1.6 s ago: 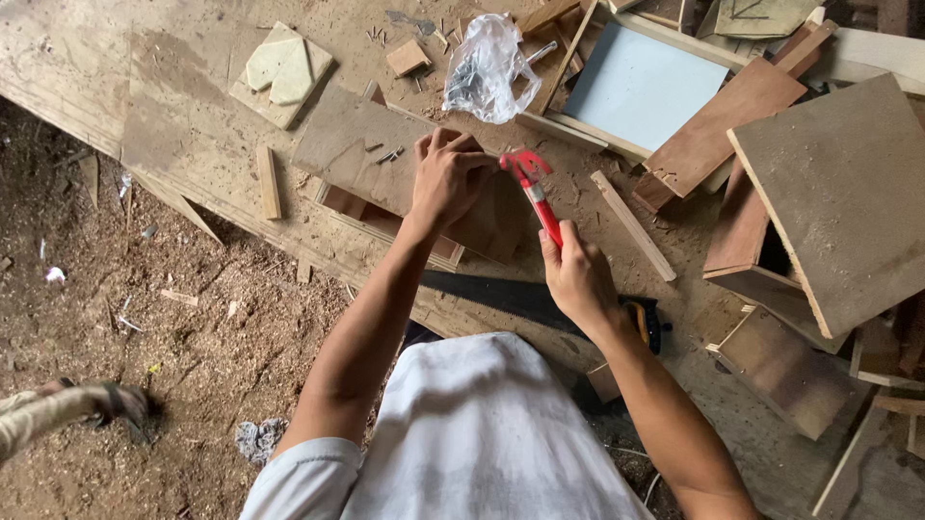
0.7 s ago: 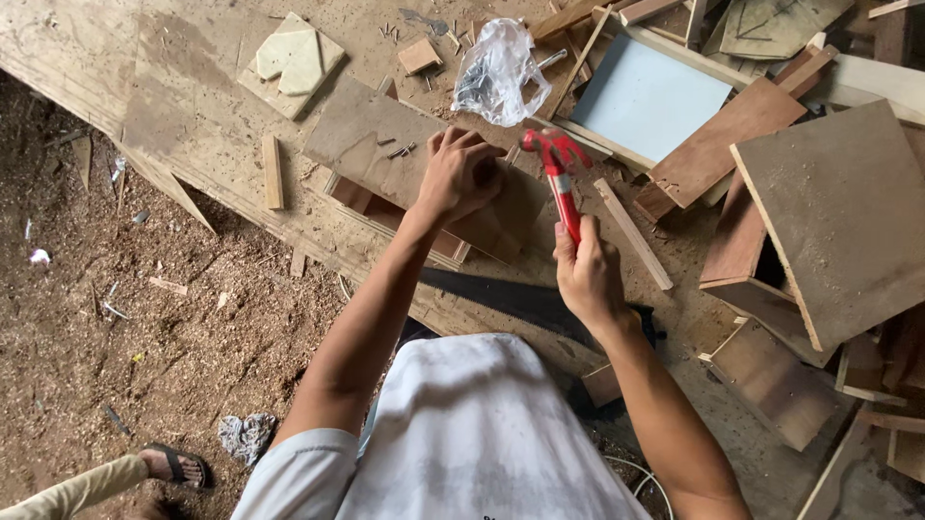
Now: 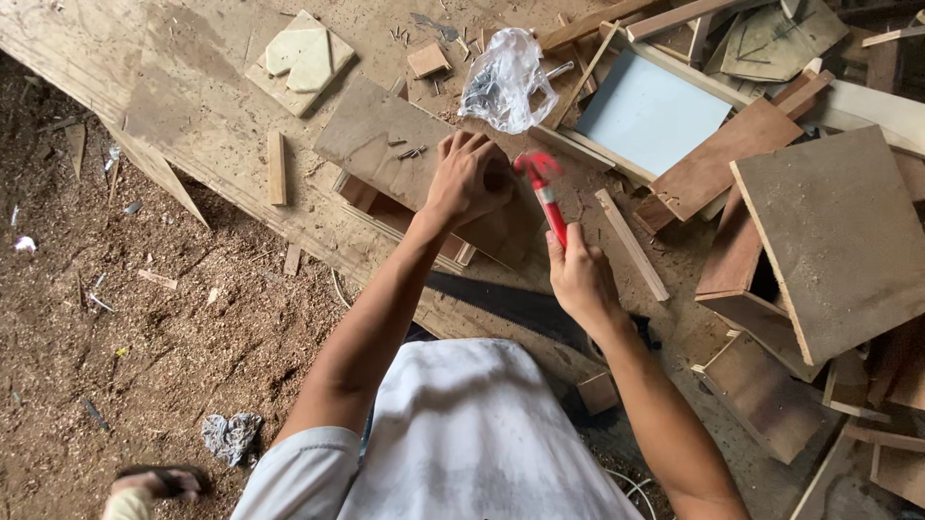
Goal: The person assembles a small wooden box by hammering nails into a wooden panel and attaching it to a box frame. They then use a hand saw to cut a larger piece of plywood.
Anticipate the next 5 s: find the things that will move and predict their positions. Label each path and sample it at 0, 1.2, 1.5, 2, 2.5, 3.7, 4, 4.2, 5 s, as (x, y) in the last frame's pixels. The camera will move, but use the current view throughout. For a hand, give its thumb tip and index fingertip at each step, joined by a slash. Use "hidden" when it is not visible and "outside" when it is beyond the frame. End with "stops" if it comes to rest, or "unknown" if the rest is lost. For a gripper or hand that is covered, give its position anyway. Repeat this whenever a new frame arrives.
red claw hammer: (546, 198) (579, 204) (547, 201) (546, 206) (548, 203) (593, 213) (555, 195) (597, 211) (544, 202)
left hand: (508, 189)/(497, 161) (509, 176)/(510, 164) (512, 201)/(502, 125) stops
right hand: (549, 234)/(559, 242) (569, 240)/(577, 239) (549, 237)/(555, 245) (548, 240)/(554, 249) (552, 239)/(557, 247) (580, 248)/(582, 234) (555, 238)/(562, 248) (579, 245)/(586, 231) (549, 241)/(555, 251)

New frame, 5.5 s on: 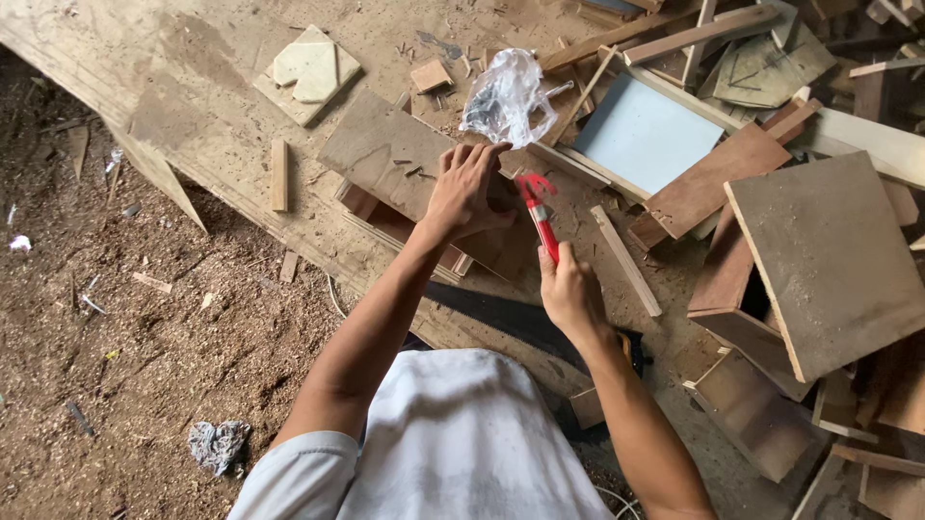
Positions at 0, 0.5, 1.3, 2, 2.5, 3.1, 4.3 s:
red claw hammer: (539, 215) (547, 215) (584, 234) (531, 216) (532, 221) (565, 220) (544, 223)
right hand: (543, 252)/(546, 264) (546, 248)/(555, 258) (567, 261)/(568, 244) (535, 252)/(545, 262) (534, 256)/(542, 267) (561, 251)/(559, 261) (539, 254)/(549, 265)

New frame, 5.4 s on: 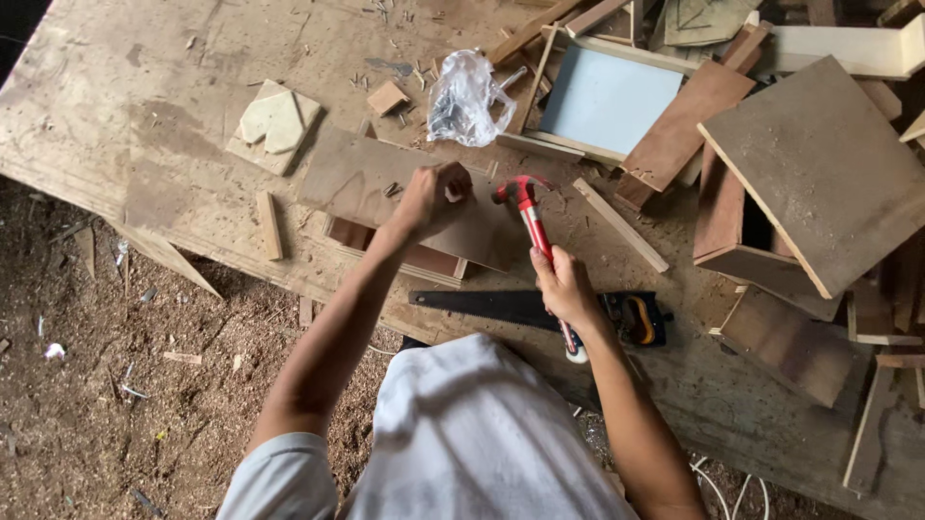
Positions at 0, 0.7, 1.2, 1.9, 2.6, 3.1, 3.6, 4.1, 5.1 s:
red claw hammer: (536, 231) (546, 224) (550, 225) (551, 224) (539, 215) (518, 218) stops
small metal nail: (451, 191) (487, 183) (484, 184) (488, 183) (490, 186) (483, 183) (484, 181) (486, 179) hidden
left hand: (468, 196)/(466, 189) (487, 188)/(490, 178) (484, 186)/(484, 178) (487, 189)/(486, 181) (487, 191)/(488, 182) (481, 192)/(479, 184) (483, 190)/(483, 182) stops

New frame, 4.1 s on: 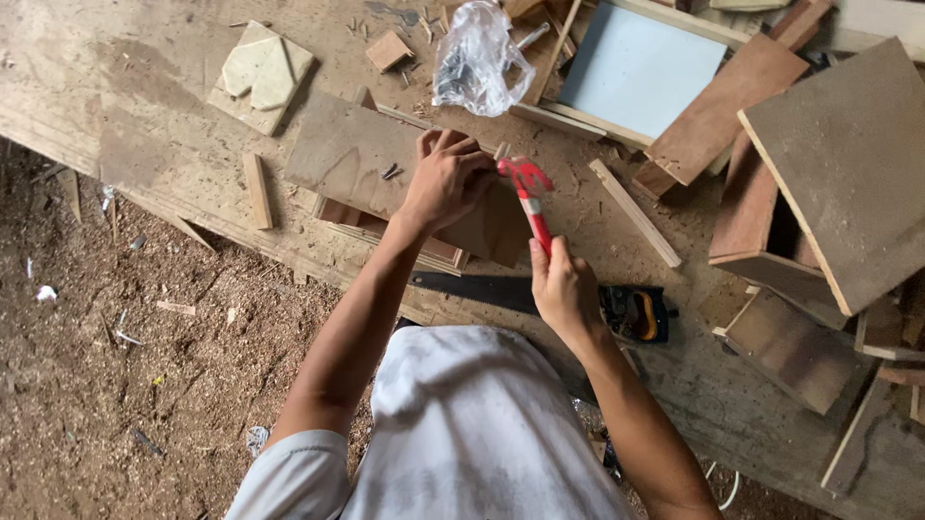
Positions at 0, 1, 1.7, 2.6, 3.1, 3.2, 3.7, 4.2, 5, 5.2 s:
red claw hammer: (533, 209) (532, 207) (554, 206) (544, 207) (545, 214) (546, 209) (537, 211) (546, 207) (545, 197) (555, 206)
left hand: (492, 178)/(493, 170) (489, 179)/(494, 168) (489, 177)/(494, 171) (496, 182)/(500, 177) (505, 241)/(492, 178) (508, 240)/(493, 173) (510, 240)/(496, 180) (511, 242)/(484, 187) (511, 236)/(473, 159) (511, 237)/(474, 162)
right hand: (535, 242)/(541, 256) (535, 239)/(541, 253) (551, 242)/(562, 259) (544, 248)/(551, 261) (540, 253)/(551, 265) (541, 250)/(556, 263) (541, 249)/(550, 258) (547, 246)/(554, 257) (552, 239)/(561, 251) (547, 241)/(554, 242)

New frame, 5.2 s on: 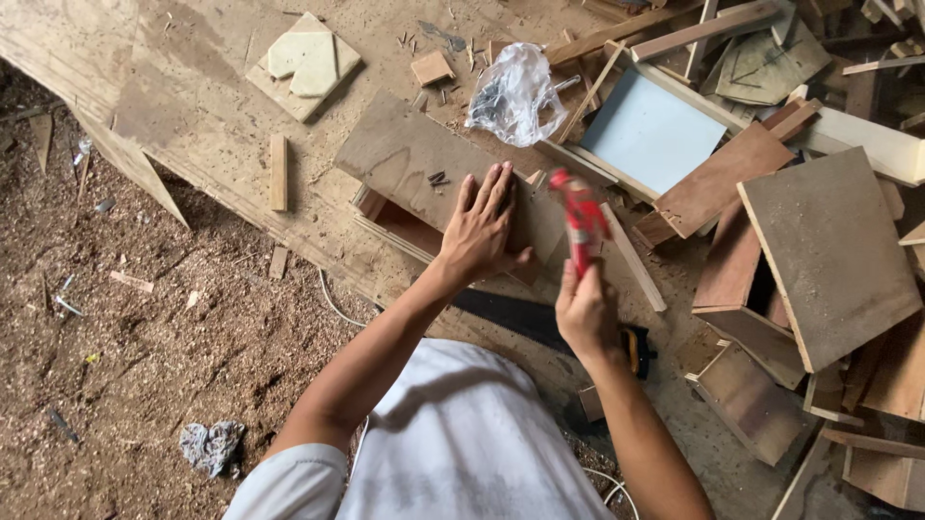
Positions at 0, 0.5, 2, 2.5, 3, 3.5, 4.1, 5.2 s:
red claw hammer: (581, 231) (561, 227) (576, 239) (560, 228) (571, 231) (598, 240) (558, 228) (555, 227)
right hand: (570, 260)/(572, 263) (561, 261)/(565, 273) (567, 259)/(566, 259) (558, 258)/(557, 272) (570, 263)/(567, 276) (588, 282)/(590, 257) (563, 263)/(567, 276) (553, 250)/(565, 264)

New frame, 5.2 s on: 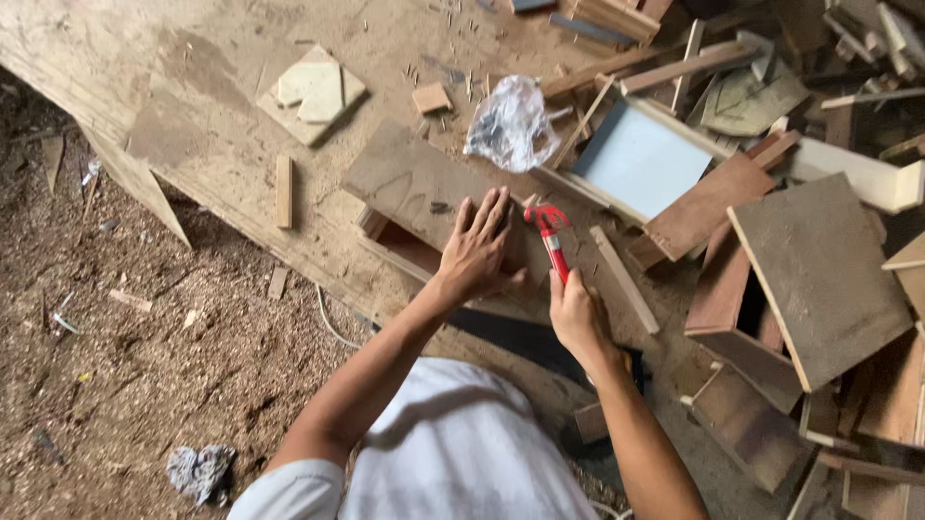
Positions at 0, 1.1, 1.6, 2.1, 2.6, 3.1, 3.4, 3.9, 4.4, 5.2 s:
red claw hammer: (554, 246) (548, 269) (535, 287) (574, 309) (571, 310) (545, 279) (535, 276) (532, 241) (564, 264) (558, 288)
small metal nail: hidden hidden hidden hidden (423, 200) (510, 302) (501, 304) (488, 278) (478, 283) (478, 277)
left hand: (525, 275)/(510, 202) (519, 278)/(512, 212) (418, 219)/(424, 210) (427, 217)/(427, 204) (418, 201)/(417, 199) (506, 311)/(502, 306) (496, 310)/(498, 309) (483, 282)/(485, 278) stops
right hand: (552, 268)/(563, 281) (536, 285)/(536, 304) (521, 296)/(517, 315) (553, 319)/(548, 337) (546, 323)/(552, 332) (512, 307)/(521, 307) (507, 304)/(510, 305) (495, 279)/(509, 277) (531, 289)/(544, 290) (534, 319)/(548, 325)

